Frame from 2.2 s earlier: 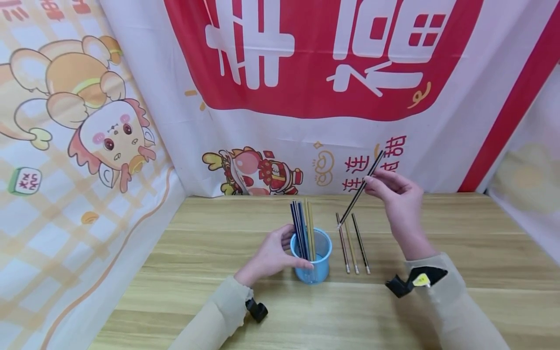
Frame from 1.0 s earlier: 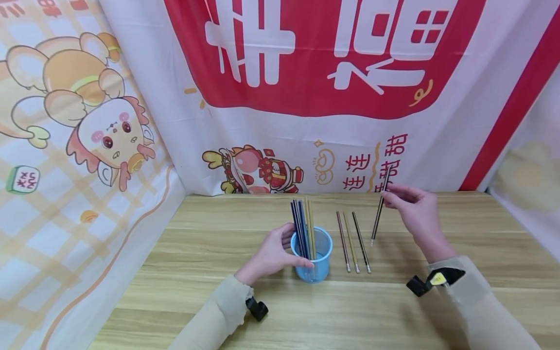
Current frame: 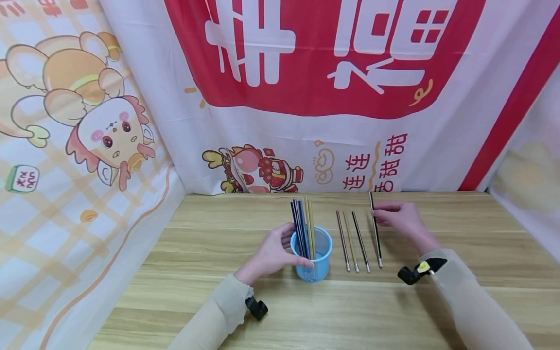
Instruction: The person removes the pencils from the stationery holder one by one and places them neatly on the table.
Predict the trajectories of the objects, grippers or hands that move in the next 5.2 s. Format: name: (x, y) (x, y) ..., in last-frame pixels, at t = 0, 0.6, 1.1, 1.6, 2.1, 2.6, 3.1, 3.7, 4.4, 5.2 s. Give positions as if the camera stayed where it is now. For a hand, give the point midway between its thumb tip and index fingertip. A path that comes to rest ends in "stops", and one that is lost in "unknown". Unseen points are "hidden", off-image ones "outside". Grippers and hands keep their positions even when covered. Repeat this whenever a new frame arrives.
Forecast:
right hand: (369, 209) (364, 216) (361, 222) (361, 223) (361, 222) (362, 210) (357, 199) (341, 196) (324, 206) (309, 218)

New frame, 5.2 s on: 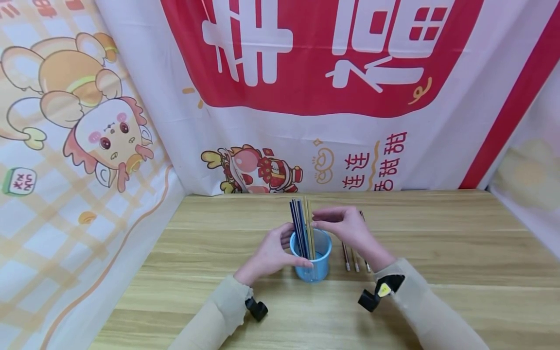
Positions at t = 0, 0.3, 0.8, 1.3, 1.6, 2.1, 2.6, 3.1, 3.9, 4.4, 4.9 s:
yellow pencil: (312, 230) (312, 230) (312, 231) (312, 231) (314, 231) (318, 225) (321, 223) (328, 221) (354, 196) (372, 193) (379, 197)
right hand: (308, 217) (307, 219) (306, 219) (306, 218) (308, 216) (314, 209) (319, 203) (331, 193) (359, 176) (373, 174) (381, 175)

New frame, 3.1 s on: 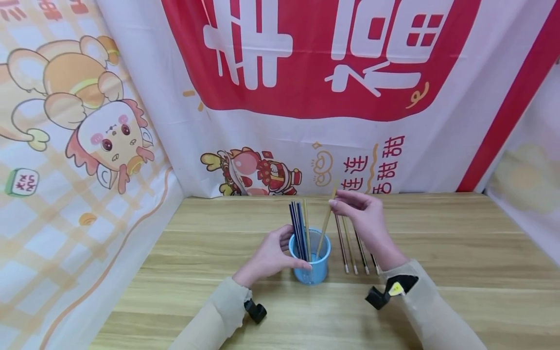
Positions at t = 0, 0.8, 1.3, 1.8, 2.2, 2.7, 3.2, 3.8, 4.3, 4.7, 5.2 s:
yellow pencil: (326, 223) (352, 198) (368, 194) (376, 198) (381, 205) (379, 225) (377, 236) (376, 241) (376, 241) (374, 235) (374, 235)
right hand: (329, 195) (357, 178) (372, 177) (379, 178) (380, 185) (372, 203) (367, 216) (366, 223) (366, 222) (367, 213) (359, 196)

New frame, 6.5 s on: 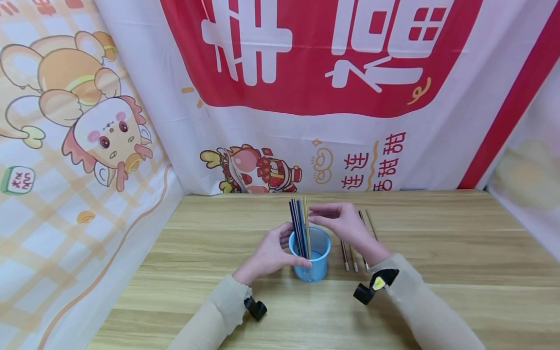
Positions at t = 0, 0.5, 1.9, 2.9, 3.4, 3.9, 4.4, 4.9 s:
yellow pencil: (307, 227) (307, 227) (310, 228) (313, 225) (319, 221) (325, 216) (341, 204) (358, 197)
right hand: (305, 213) (301, 212) (305, 215) (308, 212) (316, 204) (327, 196) (345, 184) (361, 180)

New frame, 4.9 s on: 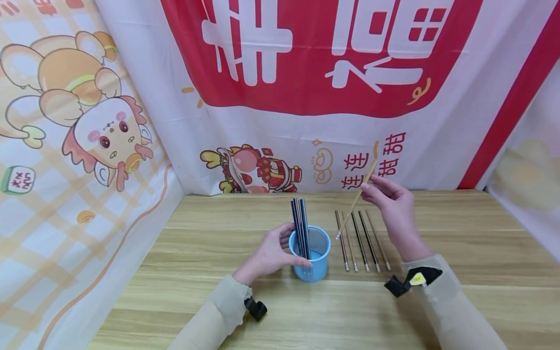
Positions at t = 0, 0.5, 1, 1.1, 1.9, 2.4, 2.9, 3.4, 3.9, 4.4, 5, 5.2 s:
yellow pencil: hidden (369, 202) (378, 210) (381, 209) (397, 214) (395, 225) (396, 233) (394, 241) (391, 241) (390, 241) (395, 247) (395, 247)
right hand: (361, 180) (369, 186) (379, 191) (382, 191) (394, 192) (388, 201) (384, 211) (380, 219) (378, 221) (378, 220) (378, 210) (376, 204)

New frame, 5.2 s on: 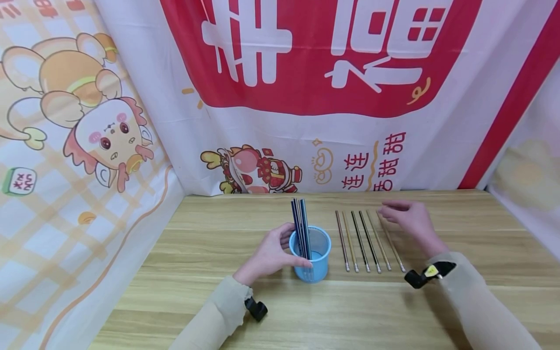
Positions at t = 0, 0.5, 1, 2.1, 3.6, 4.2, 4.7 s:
gray-blue pencil: hidden hidden (307, 228) (307, 228) (308, 228) (311, 227) (317, 223)
right hand: (376, 204) (365, 196) (340, 197) (307, 218) (302, 218) (306, 215) (313, 208)

